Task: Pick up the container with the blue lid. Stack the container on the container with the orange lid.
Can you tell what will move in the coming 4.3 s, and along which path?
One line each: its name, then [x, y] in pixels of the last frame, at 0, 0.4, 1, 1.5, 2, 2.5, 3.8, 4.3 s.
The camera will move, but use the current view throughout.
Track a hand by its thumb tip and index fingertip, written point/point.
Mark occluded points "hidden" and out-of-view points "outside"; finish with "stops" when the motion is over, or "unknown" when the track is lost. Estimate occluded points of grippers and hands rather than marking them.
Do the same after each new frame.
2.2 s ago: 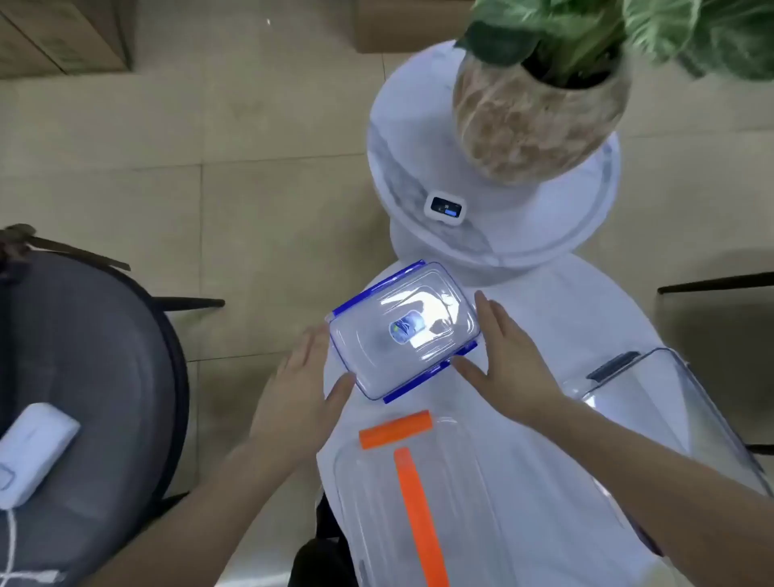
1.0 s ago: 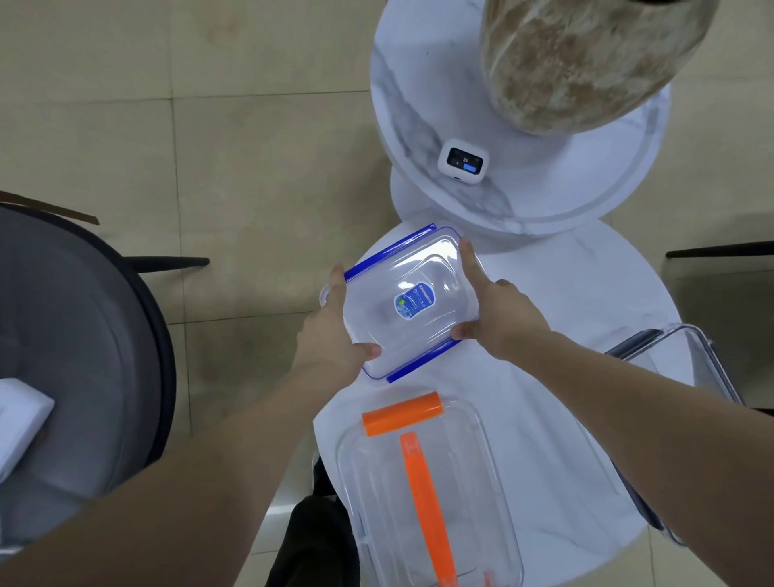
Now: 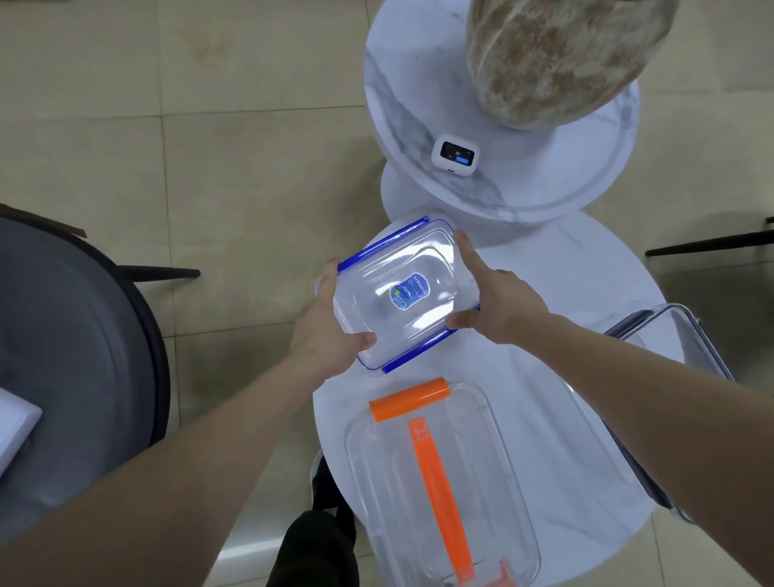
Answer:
clear container with blue-clip lid: [405, 294] [366, 279] [365, 272] [426, 347] [498, 509] [477, 573] [462, 542] [462, 541]
left hand: [373, 336]/[336, 256] [328, 333]/[276, 238] [318, 339]/[247, 230] [396, 468]/[317, 365] outside/[366, 506] outside/[405, 542] [431, 583]/[399, 521] [434, 586]/[397, 520]
right hand: [446, 320]/[460, 227] [411, 313]/[438, 207] [425, 316]/[476, 192] [475, 396]/[504, 336] [564, 541]/[567, 475] [547, 557]/[526, 512] [518, 522]/[510, 486] [513, 510]/[516, 492]

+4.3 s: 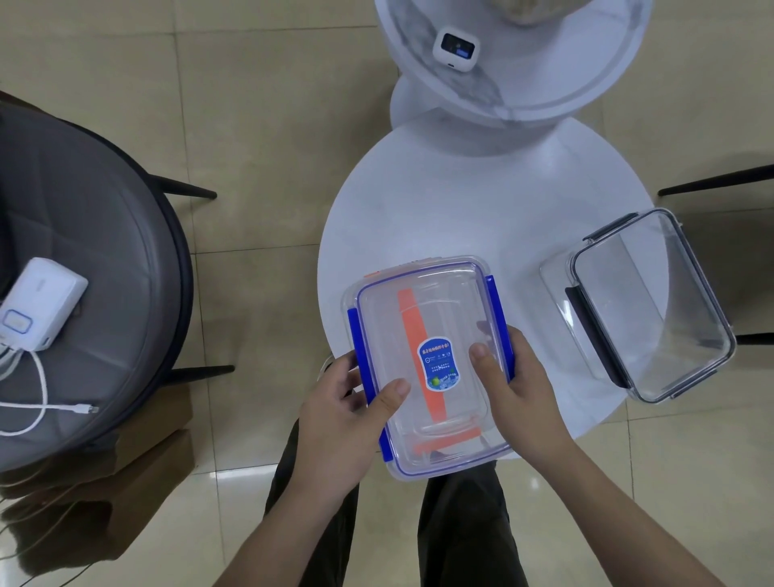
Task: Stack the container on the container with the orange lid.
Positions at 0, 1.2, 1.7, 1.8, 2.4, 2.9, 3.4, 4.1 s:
clear container with blue-clip lid: [432, 367] [431, 366] [441, 367] [454, 362] [677, 320] outside outside outside
clear container with orange handle and clips: [423, 359] [423, 357] [427, 357] [439, 352] [611, 311] [747, 299] [748, 293] [751, 294]
left hand: [405, 390]/[381, 358] [410, 387]/[360, 351] [418, 394]/[384, 359] [429, 391]/[391, 354] [659, 332]/[557, 288] outside/[754, 258] outside/[726, 242] outside/[756, 247]
right hand: [475, 341]/[478, 326] [473, 345]/[477, 321] [483, 343]/[486, 325] [501, 342]/[502, 321] [771, 303]/[724, 285] outside outside outside

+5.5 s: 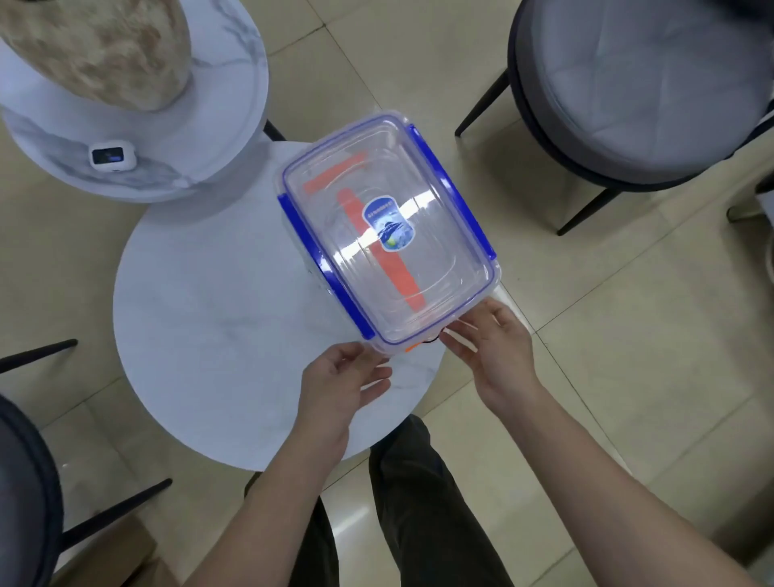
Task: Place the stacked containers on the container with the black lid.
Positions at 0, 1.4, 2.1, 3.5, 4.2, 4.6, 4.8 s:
clear container with blue-clip lid: [388, 230] [410, 219] [413, 222] [437, 213] [463, 206] stops
clear container with orange handle and clips: [380, 249] [398, 241] [398, 243] [408, 244] [423, 239] stops
left hand: [381, 345]/[375, 343] [316, 241]/[302, 239] [315, 247]/[303, 248] [309, 284]/[307, 302] [338, 274]/[320, 283] stops
right hand: [465, 301]/[461, 303] [461, 310]/[452, 308] [463, 308]/[455, 305] [434, 345]/[418, 354] [382, 314]/[385, 323] stops

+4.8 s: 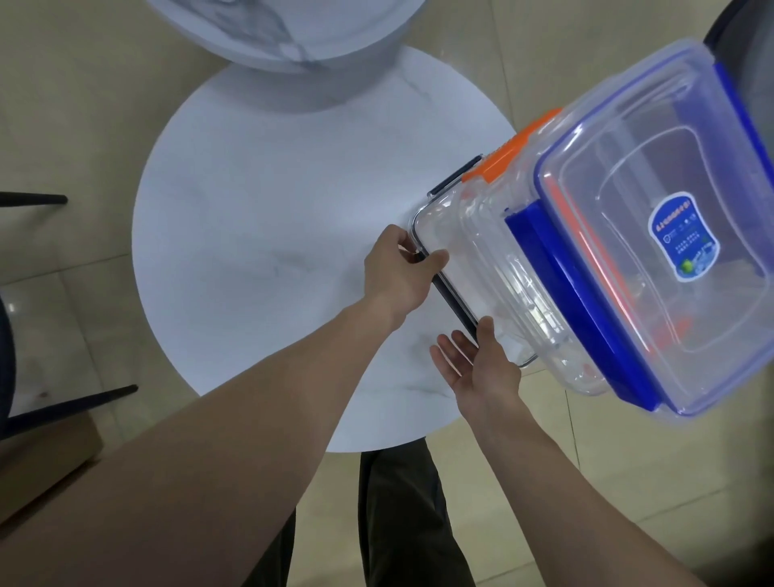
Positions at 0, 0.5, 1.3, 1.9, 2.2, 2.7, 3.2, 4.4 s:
clear container with blue-clip lid: [669, 237] [664, 238] [615, 134] [623, 26] [635, 16] [630, 8] [623, 1] outside
clear container with orange handle and clips: [582, 251] [580, 252] [546, 173] [547, 93] [556, 85] [554, 81] [549, 78] [541, 65]
clear container with black-trimmed lid: [507, 264] [504, 257] [480, 207] [480, 144] [486, 136] [485, 131] stops
left hand: [444, 252]/[415, 253] [440, 248]/[409, 246] [405, 216]/[378, 228] [408, 148]/[376, 154] [415, 138]/[381, 142] [419, 135]/[384, 143] [421, 134]/[383, 143] [417, 130]/[384, 153]
right hand: [475, 314]/[468, 324] [473, 309]/[464, 319] [462, 260]/[458, 270] [466, 202]/[459, 212] [469, 195]/[464, 207] [474, 190]/[466, 208] [478, 188]/[472, 211] [479, 190]/[473, 215]

